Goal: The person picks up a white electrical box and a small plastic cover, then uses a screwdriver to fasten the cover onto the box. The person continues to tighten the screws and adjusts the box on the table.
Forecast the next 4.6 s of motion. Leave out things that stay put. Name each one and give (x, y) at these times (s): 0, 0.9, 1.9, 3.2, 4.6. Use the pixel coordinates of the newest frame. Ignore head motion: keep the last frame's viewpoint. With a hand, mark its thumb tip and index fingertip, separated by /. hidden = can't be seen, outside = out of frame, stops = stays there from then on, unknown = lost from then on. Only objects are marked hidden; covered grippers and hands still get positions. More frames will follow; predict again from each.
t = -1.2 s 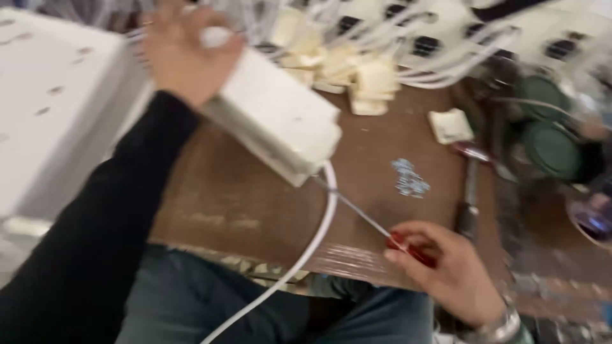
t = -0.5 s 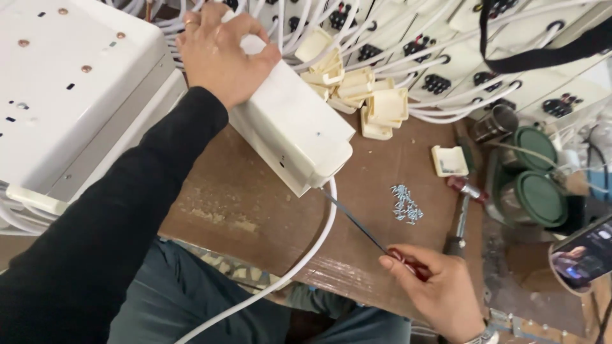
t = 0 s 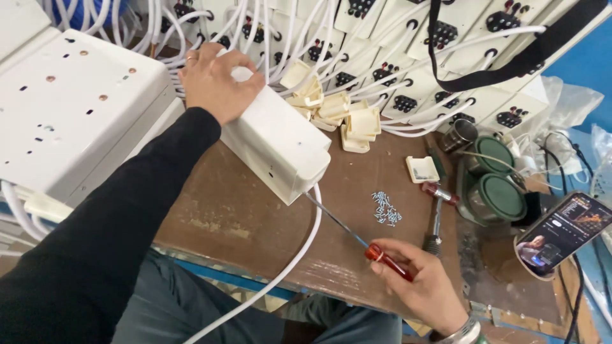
white electrical box with cable: (270, 136) (271, 141) (271, 143) (269, 138) (253, 118)
red-handled screwdriver: (365, 245) (358, 240) (384, 210) (390, 208) (433, 270)
left hand: (257, 79)/(248, 71) (255, 82)/(249, 75) (247, 87)/(243, 78) (237, 90)/(239, 84) (282, 187)/(276, 138)
right hand: (373, 266)/(369, 242) (381, 256)/(374, 249) (411, 227)/(403, 223) (393, 237)/(400, 223) (328, 161)/(317, 168)

